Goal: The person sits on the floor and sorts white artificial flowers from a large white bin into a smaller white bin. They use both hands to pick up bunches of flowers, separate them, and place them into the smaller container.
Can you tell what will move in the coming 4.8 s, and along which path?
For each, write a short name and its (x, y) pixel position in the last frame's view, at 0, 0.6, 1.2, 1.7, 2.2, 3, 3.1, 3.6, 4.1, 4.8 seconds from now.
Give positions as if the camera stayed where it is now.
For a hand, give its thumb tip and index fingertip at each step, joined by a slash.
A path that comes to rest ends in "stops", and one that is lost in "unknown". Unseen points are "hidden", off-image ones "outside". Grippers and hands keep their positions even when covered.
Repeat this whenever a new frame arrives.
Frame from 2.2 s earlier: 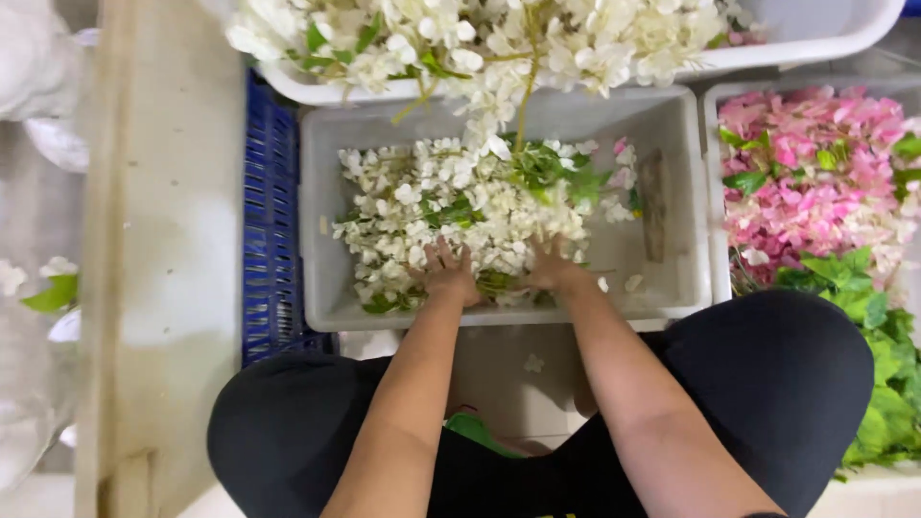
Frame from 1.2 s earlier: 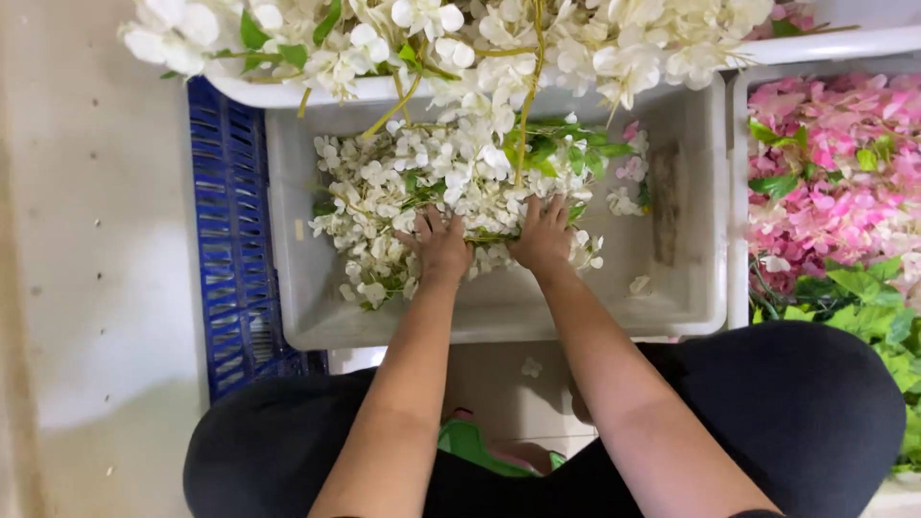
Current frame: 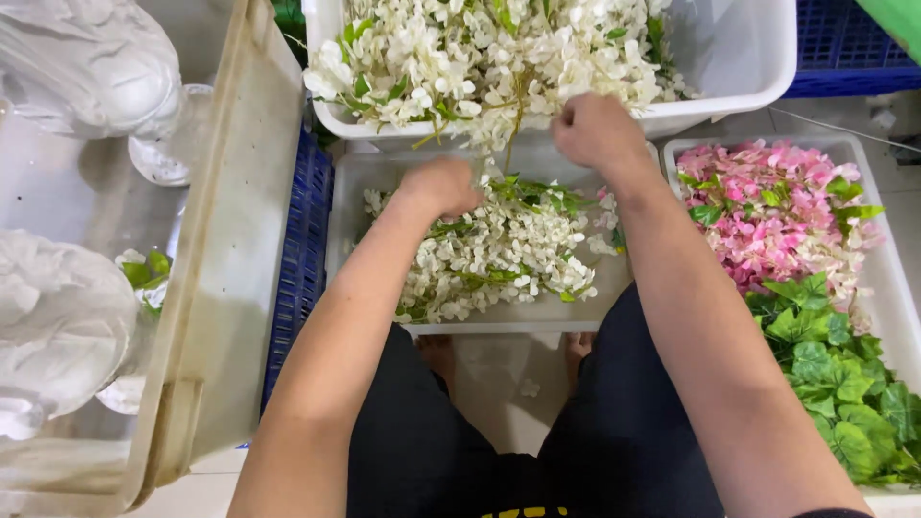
white flower sprig with green leaves: (518, 98) (529, 86) (539, 54) (556, 58) (536, 59) (504, 29) (515, 11) outside (463, 24) outside
left hand: (482, 200)/(464, 206) (526, 155)/(508, 158) (507, 101)/(524, 98) (516, 156)/(525, 162) (455, 179)/(461, 186) (505, 118)/(519, 120) (499, 104)/(517, 94) (503, 110)/(512, 99) (453, 74)/(463, 70) (485, 103)/(494, 109)
right hand: (555, 125)/(555, 135) (552, 118)/(551, 106) (556, 118)/(553, 108) (602, 66)/(624, 63) (577, 94)/(602, 37) (529, 56)/(521, 29) (559, 41)/(562, 37) (533, 50)/(537, 6) (464, 109)/(461, 98) (520, 67)/(552, 7)

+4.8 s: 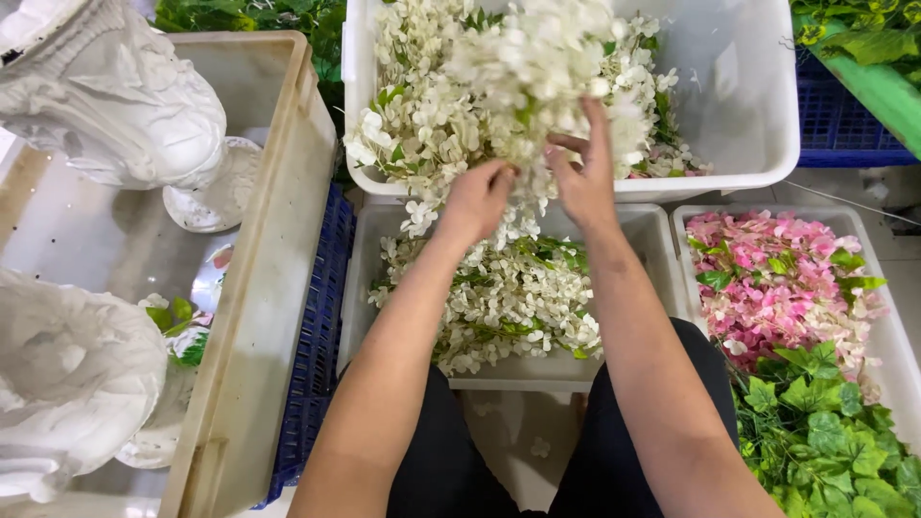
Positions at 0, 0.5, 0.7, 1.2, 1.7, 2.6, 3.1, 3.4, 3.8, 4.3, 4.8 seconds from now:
white flower sprig with green leaves: (540, 79) (557, 101) (547, 100) (524, 82) (576, 88) (578, 94) (581, 97) (579, 99) (601, 88) (629, 110) (565, 97)
left hand: (518, 177)/(525, 181) (466, 150)/(477, 159) (443, 133)/(455, 139) (387, 124)/(408, 124) (530, 197)/(537, 187) (518, 183)/(509, 153) (526, 196)/(513, 180) (531, 190)/(525, 179) (536, 194)/(535, 148) (572, 226)/(594, 204) (489, 179)/(477, 149)
right hand: (551, 146)/(583, 96) (638, 159)/(684, 128) (648, 156)/(693, 123) (666, 161)/(715, 133) (591, 134)/(592, 135) (561, 158)/(561, 123) (543, 161)/(566, 142) (533, 161)/(546, 144) (608, 144)/(655, 115) (613, 138)/(605, 117) (649, 143)/(672, 116)

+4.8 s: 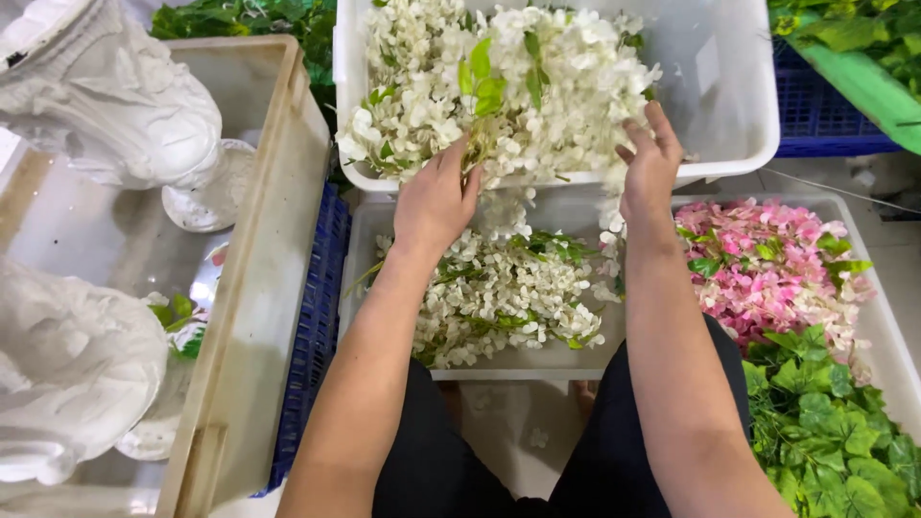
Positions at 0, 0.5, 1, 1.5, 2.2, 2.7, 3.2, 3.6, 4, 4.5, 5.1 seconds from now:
white flower sprig with green leaves: (547, 86) (584, 111) (591, 109) (572, 130) (537, 226) (511, 235) (495, 253) (503, 244) (553, 226) (543, 255) (525, 246)
left hand: (475, 166)/(464, 138) (528, 217)/(531, 189) (542, 229)/(547, 191) (504, 202)/(528, 184) (501, 182)/(468, 147) (454, 170)/(432, 132) (488, 179)/(466, 153) (453, 159)/(505, 176) (527, 288)/(534, 282) (536, 258)/(530, 264) (504, 195)/(496, 175)
right hand: (631, 129)/(653, 104) (574, 117)/(568, 136) (574, 147)/(589, 132) (527, 200)/(533, 145) (477, 230)/(486, 225) (459, 245)/(468, 219) (456, 245)/(453, 251) (497, 202)/(485, 222) (548, 154)/(536, 174) (568, 168)/(567, 193) (511, 189)/(512, 210)

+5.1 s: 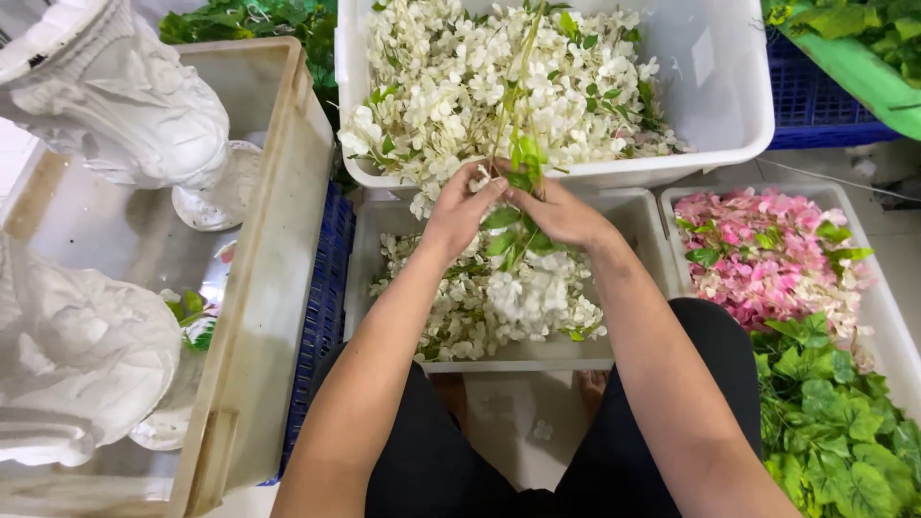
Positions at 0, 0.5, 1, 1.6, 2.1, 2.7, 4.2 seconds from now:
white flower sprig with green leaves: (521, 230) (497, 224) (505, 201) (503, 218) (507, 219) (498, 171) (507, 192)
left hand: (499, 181)/(492, 162) (442, 156)/(451, 154) (436, 165)/(439, 161) (456, 155)/(464, 188) (450, 161)/(452, 165) (423, 157)/(411, 160) (456, 160)/(469, 155)
right hand: (506, 174)/(508, 195) (526, 165)/(521, 159) (563, 151)/(573, 146) (521, 151)/(518, 169) (580, 141)/(569, 142) (655, 133)/(660, 145) (557, 161)/(566, 164)

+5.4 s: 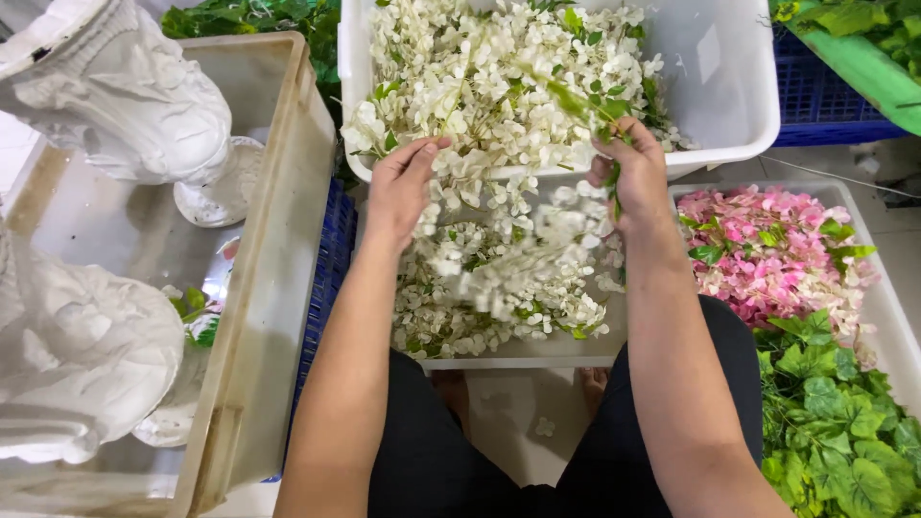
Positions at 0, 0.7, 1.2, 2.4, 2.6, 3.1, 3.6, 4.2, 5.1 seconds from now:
white flower sprig with green leaves: (554, 216) (498, 220) (488, 242) (487, 226) (473, 222) (453, 212) (470, 226) (521, 292) (487, 308)
left hand: (432, 147)/(448, 139) (487, 174)/(474, 159) (489, 217)/(501, 182) (453, 210)/(437, 164) (430, 186)/(391, 170) (450, 196)/(462, 177) (427, 184)/(456, 177) (508, 261)/(481, 234) (470, 311)/(460, 304)
right hand: (596, 138)/(608, 132) (461, 248)/(471, 200) (536, 191)/(534, 128) (577, 240)/(585, 235) (532, 262)/(536, 248) (504, 257)/(528, 201) (529, 250)/(523, 238) (555, 285)/(560, 265) (513, 324)/(516, 306)

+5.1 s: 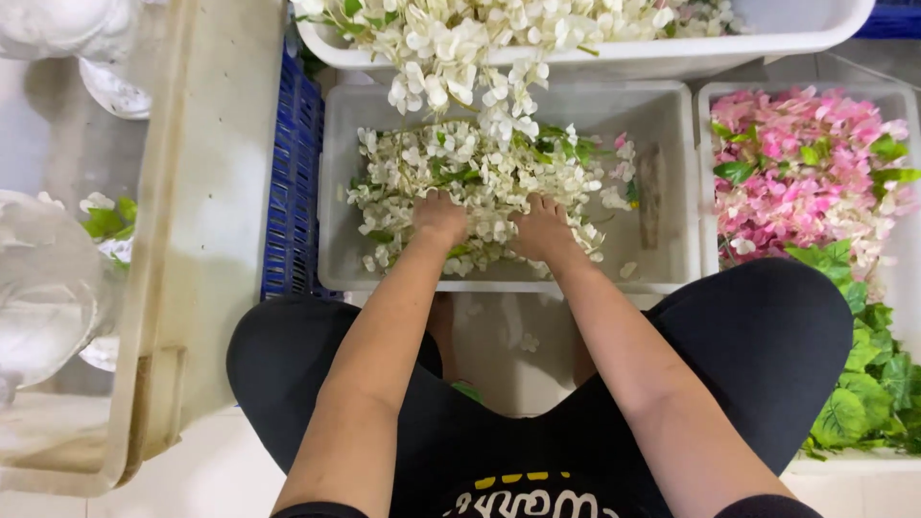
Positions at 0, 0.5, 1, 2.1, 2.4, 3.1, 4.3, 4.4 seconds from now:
bunch of white artificial flowers: (475, 194) (468, 189) (470, 164) (465, 166) (493, 215) stops
white flower sprig with green leaves: (482, 223) (480, 235) (480, 200) (475, 198) (486, 225) hidden hidden hidden
white flower sprig with green leaves: (507, 89) (507, 89) (507, 89) (507, 89) (507, 89) (524, 64) (534, 41) (537, 42)
left hand: (462, 227)/(451, 218) (464, 269)/(456, 270) (452, 230)/(448, 228) (454, 227)/(450, 231) (456, 189)/(449, 206) (547, 144)/(551, 149) (532, 98)/(529, 86) (533, 105)/(527, 92)
right hand: (510, 243)/(514, 222) (510, 269)/(517, 268) (505, 227)/(509, 219) (501, 232)/(509, 236) (516, 196)/(519, 190) (539, 127)/(537, 124) (540, 35)/(540, 41) (555, 15)/(553, 24)

